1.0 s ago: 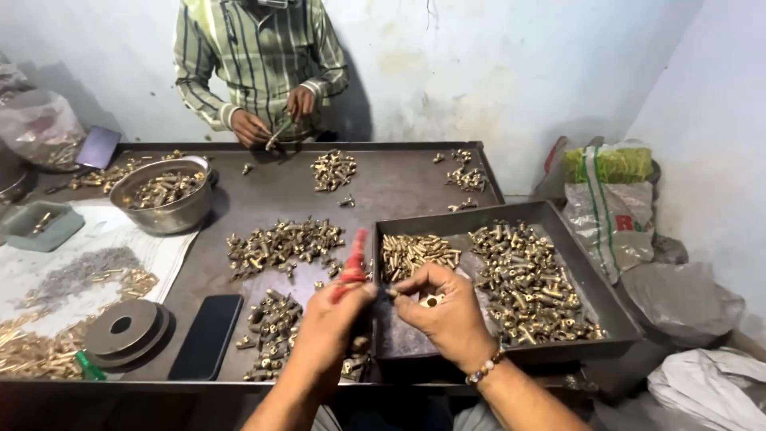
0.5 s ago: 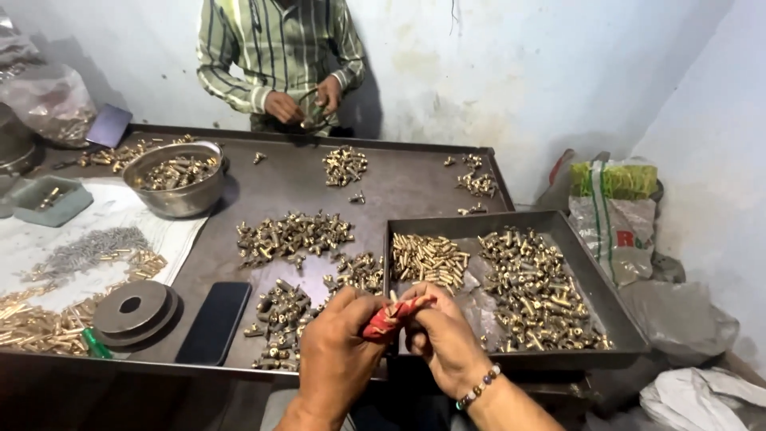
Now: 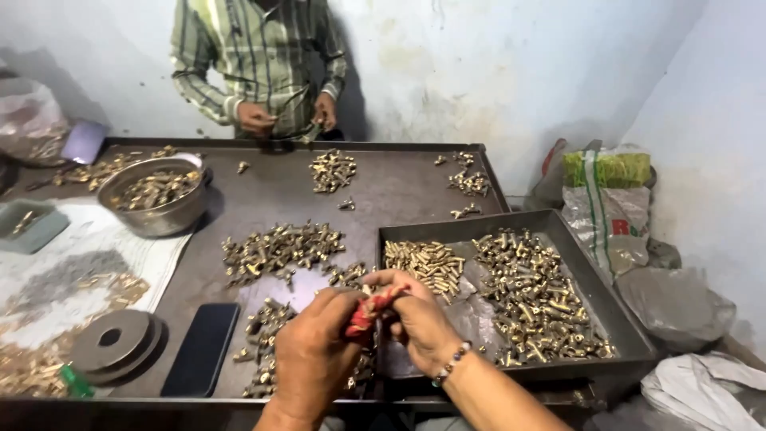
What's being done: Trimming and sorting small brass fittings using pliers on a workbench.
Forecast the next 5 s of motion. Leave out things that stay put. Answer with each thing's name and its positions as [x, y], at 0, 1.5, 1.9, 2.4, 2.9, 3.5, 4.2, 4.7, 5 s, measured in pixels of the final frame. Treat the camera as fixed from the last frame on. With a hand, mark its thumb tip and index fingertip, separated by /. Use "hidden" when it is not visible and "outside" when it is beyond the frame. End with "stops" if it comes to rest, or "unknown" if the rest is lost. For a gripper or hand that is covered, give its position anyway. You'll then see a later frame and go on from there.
red-handled pliers: [369, 311] [341, 268] [344, 262] [283, 219] [300, 230] [323, 248] [316, 272] [337, 271] [325, 265]
small brass fitting: [383, 309] [360, 265] [365, 257] hidden hidden hidden hidden hidden hidden
small brass fitting: hidden hidden hidden hidden [321, 249] [341, 268] [337, 264] [357, 267] [348, 263]
left hand: [365, 326]/[362, 298] [346, 281]/[337, 268] [351, 277]/[344, 270] [274, 228]/[271, 222] [317, 246]/[312, 244] [336, 263]/[335, 276] [317, 279]/[313, 271] [337, 283]/[336, 267] [335, 278]/[330, 271]
right hand: [385, 291]/[375, 284] [361, 283]/[345, 225] [364, 279]/[360, 217] [413, 277]/[407, 267] [402, 271]/[402, 267] [364, 278]/[369, 271] [373, 253]/[367, 250] [359, 269]/[363, 272] [354, 267]/[357, 259]

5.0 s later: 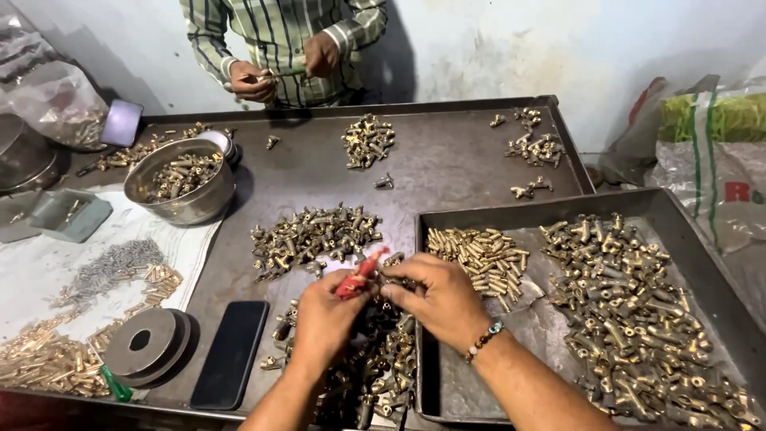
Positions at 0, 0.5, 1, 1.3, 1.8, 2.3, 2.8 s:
red-handled pliers: [358, 277] [294, 222] [360, 297] [367, 305] [352, 283] [354, 288] [379, 251]
small brass fitting: hidden hidden hidden hidden [370, 306] [375, 309] [415, 290]
left hand: [369, 293]/[364, 283] [297, 231]/[286, 225] [358, 312]/[354, 301] [361, 322]/[357, 310] [373, 299]/[370, 299] [376, 301]/[376, 301] [406, 266]/[399, 265]
right hand: [388, 288]/[393, 276] [408, 274]/[407, 255] [444, 249]/[447, 230] [475, 289]/[470, 278] [475, 300]/[478, 289] [475, 304]/[477, 299] [432, 276]/[424, 279]

